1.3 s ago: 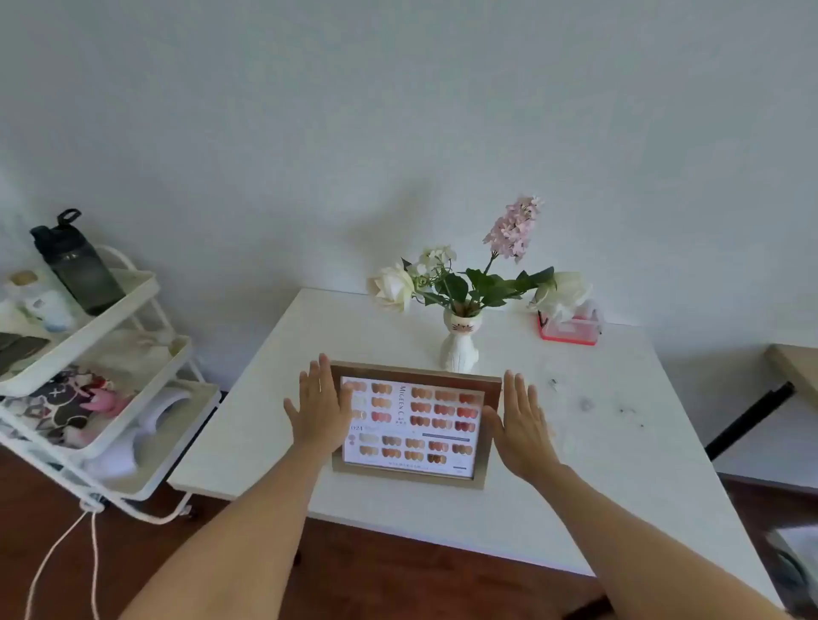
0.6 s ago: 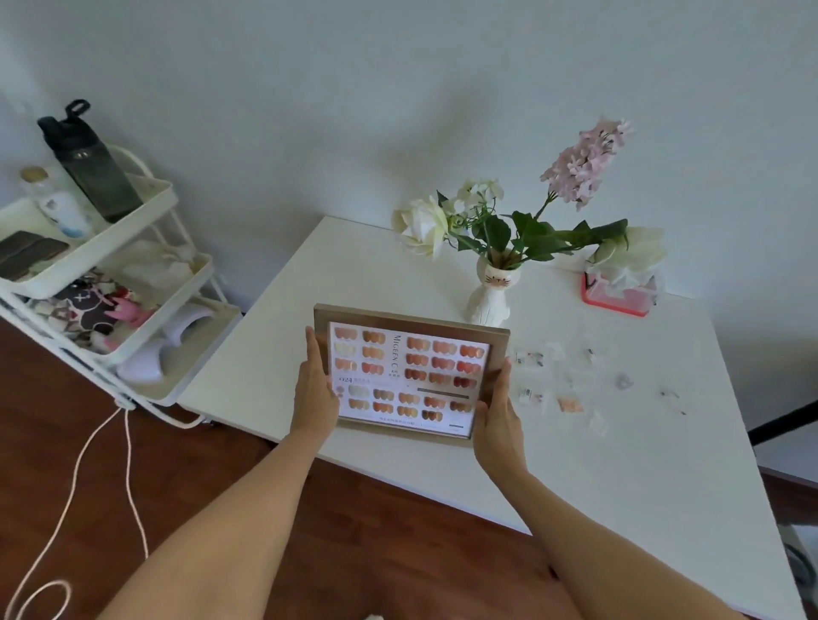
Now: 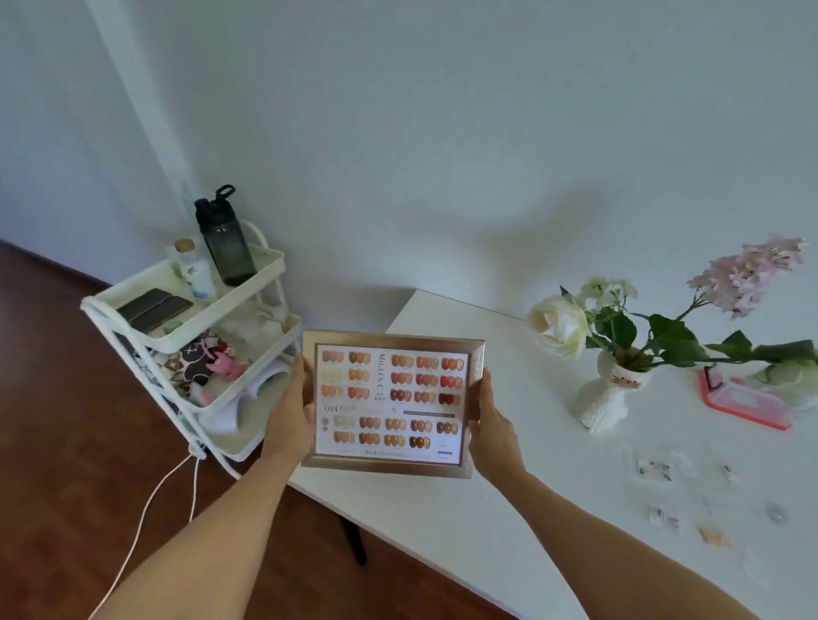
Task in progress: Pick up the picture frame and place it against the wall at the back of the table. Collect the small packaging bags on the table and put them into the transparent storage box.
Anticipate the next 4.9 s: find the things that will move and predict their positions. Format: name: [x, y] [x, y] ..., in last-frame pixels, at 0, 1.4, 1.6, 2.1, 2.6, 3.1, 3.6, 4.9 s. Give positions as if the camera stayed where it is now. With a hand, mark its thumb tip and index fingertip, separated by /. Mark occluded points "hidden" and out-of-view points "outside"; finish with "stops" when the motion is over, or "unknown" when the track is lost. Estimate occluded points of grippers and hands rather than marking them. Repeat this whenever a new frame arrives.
picture frame with nail color chart: [391, 404] [451, 285] [456, 284] [460, 279] [460, 277] [459, 270] stops
left hand: [308, 403]/[298, 352] [401, 276]/[398, 246] [407, 276]/[404, 246] [412, 270]/[409, 242] [414, 268]/[410, 240] [418, 290]/[417, 261] [494, 402]/[493, 376] [694, 461]/[691, 438]
right hand: [459, 408]/[473, 369] [499, 302]/[519, 277] [505, 301]/[522, 274] [509, 296]/[525, 268] [505, 287]/[524, 268] [489, 327]/[513, 300] [621, 485]/[643, 448] outside

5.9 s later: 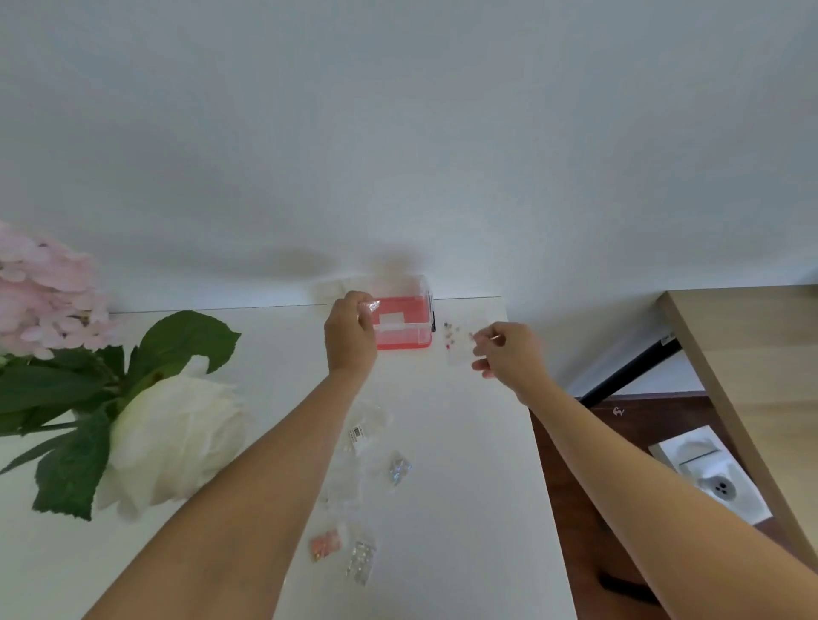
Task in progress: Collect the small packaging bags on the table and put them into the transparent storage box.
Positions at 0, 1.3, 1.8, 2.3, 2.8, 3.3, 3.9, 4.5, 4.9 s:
small clear bag with dark charm: [362, 430] [362, 430] [355, 408] [368, 304] [389, 292] hidden hidden hidden hidden
small bag of bluish beads: [397, 469] [397, 469] [408, 470] [454, 386] [445, 314] hidden hidden hidden hidden
labeled clear bag of dark gems: [273, 485] [273, 485] [273, 485] [273, 485] [273, 485] [273, 485] [273, 485] [294, 468] [309, 461]
small nearly empty clear bag: [343, 490] [343, 490] [343, 490] [343, 490] [343, 490] [343, 490] [343, 490] [348, 494] [374, 469]
left hand: [358, 308]/[369, 300] [368, 443]/[345, 404] [335, 411]/[341, 383] [345, 309]/[352, 290] [363, 283]/[377, 274] [352, 328]/[354, 299] [282, 495]/[271, 453] [284, 496]/[256, 449] [272, 474]/[283, 450]
right hand: [483, 339]/[475, 346] [406, 449]/[417, 424] [412, 477]/[408, 454] [470, 384]/[462, 394] [454, 309]/[455, 321] [422, 299]/[428, 287] [369, 467]/[373, 442] [358, 516]/[363, 473] [397, 478]/[388, 474]

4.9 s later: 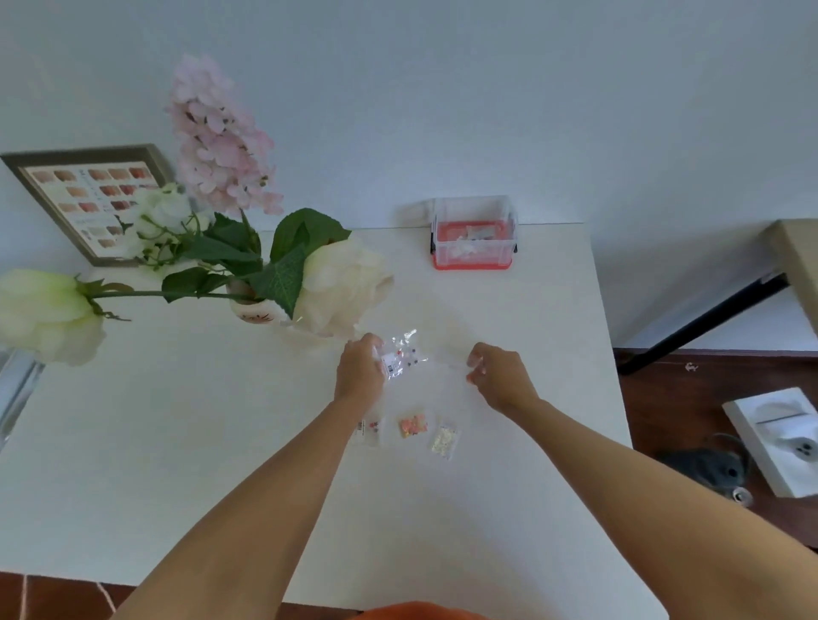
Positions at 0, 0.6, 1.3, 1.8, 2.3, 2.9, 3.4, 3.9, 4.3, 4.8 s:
labeled clear bag of dark gems: [400, 355] [476, 201] hidden hidden hidden hidden hidden hidden hidden hidden
small nearly empty clear bag: [458, 367] [546, 213] hidden hidden hidden hidden hidden hidden hidden hidden
small clear bag of mixed charms: [371, 428] hidden hidden hidden [372, 428] [412, 421] [435, 424] [462, 259] [480, 195] hidden
small bag of orange beads: [412, 424] [412, 424] [412, 424] [412, 424] [412, 424] [404, 423] [428, 425] [457, 267] [470, 201] hidden
small bag of pale gold beads: [444, 441] [444, 441] [444, 441] [444, 441] [446, 433] [473, 426] [517, 406] [561, 300] [547, 223] [511, 216]
left hand: [371, 362]/[379, 344] [440, 222]/[442, 202] [444, 217]/[442, 188] [432, 318]/[429, 287] [371, 442]/[370, 400] [405, 437]/[406, 413] [437, 435]/[421, 423] [454, 283]/[462, 273] [464, 200]/[473, 185] [464, 224]/[441, 195]
right hand: [481, 374]/[472, 370] [558, 227]/[561, 223] [516, 205]/[527, 201] [523, 285]/[528, 272] [445, 442]/[457, 406] [481, 433]/[480, 422] [524, 415]/[523, 399] [574, 305]/[579, 317] [557, 223]/[557, 230] [512, 213]/[514, 206]

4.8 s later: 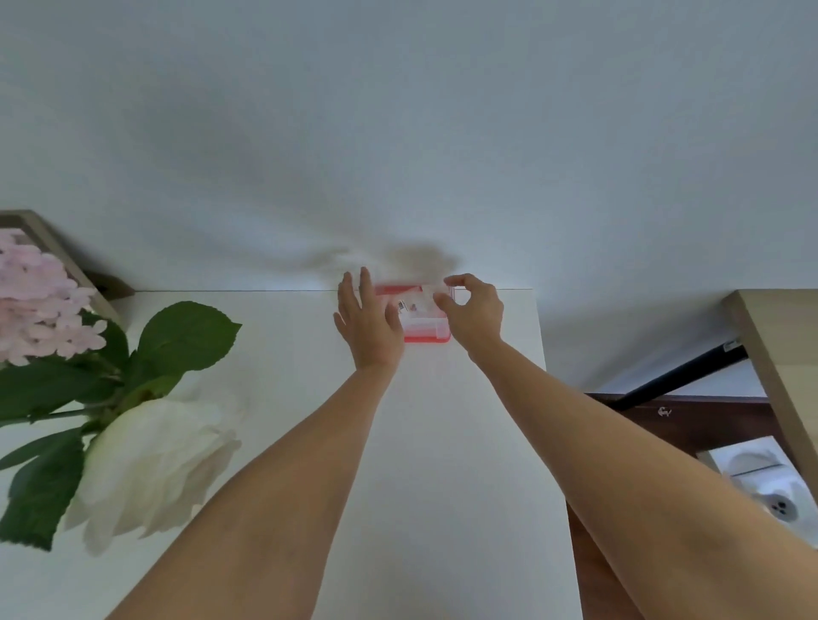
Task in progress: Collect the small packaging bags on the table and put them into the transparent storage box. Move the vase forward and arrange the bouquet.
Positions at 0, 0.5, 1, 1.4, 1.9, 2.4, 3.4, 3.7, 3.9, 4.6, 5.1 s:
white cat-shaped vase: [142, 433] [142, 433] [142, 433] [142, 433] [142, 433] [162, 410] [209, 312] [218, 306] [219, 306] [168, 321] [168, 321]
cream-green rose: outside outside outside outside outside outside [6, 270] [22, 264] [28, 267] outside outside
white rose: [151, 468] [151, 468] [151, 468] [151, 468] [151, 468] [189, 416] [251, 291] [264, 262] [270, 268] [219, 272] [50, 272]
pink lilac sprig: [41, 300] [41, 300] [41, 300] [41, 300] [41, 300] [41, 234] [128, 119] [138, 114] [136, 112] outside outside
left hand: [388, 303]/[362, 271] [391, 327]/[357, 306] [266, 506]/[255, 462] [110, 540]/[105, 500] [164, 457]/[143, 423] [181, 432]/[160, 399] [210, 340]/[196, 309] [215, 332]/[202, 301] [216, 332]/[202, 302] outside outside
right hand: [439, 293]/[443, 283] [440, 306]/[467, 277] [369, 407]/[402, 368] [216, 507]/[249, 458] [200, 459]/[209, 420] [207, 428]/[218, 393] [232, 340]/[244, 312] [235, 331]/[249, 303] [234, 330]/[248, 302] [290, 289]/[296, 278] [170, 211]/[198, 210]

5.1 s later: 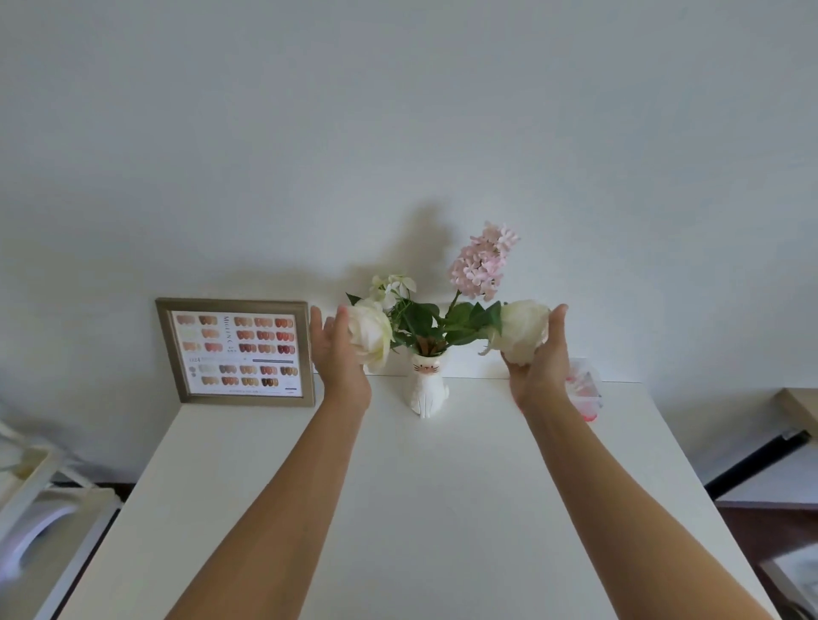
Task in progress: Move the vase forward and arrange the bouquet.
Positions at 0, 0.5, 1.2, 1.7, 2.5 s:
cream-green rose: [367, 332] [404, 344] [396, 350] [399, 346] [403, 346]
white rose: [521, 330] [468, 349] stops
pink lilac sprig: [483, 261] [483, 261] [476, 262] [457, 238] [441, 267]
left hand: [347, 308]/[319, 305] [398, 332]/[372, 317] [338, 293]/[351, 307] [354, 274]/[379, 278] [360, 269]/[378, 275]
right hand: [556, 303]/[525, 305] [483, 325]/[493, 319] [471, 311]/[473, 305] [437, 293]/[440, 287] [430, 315]/[434, 305]

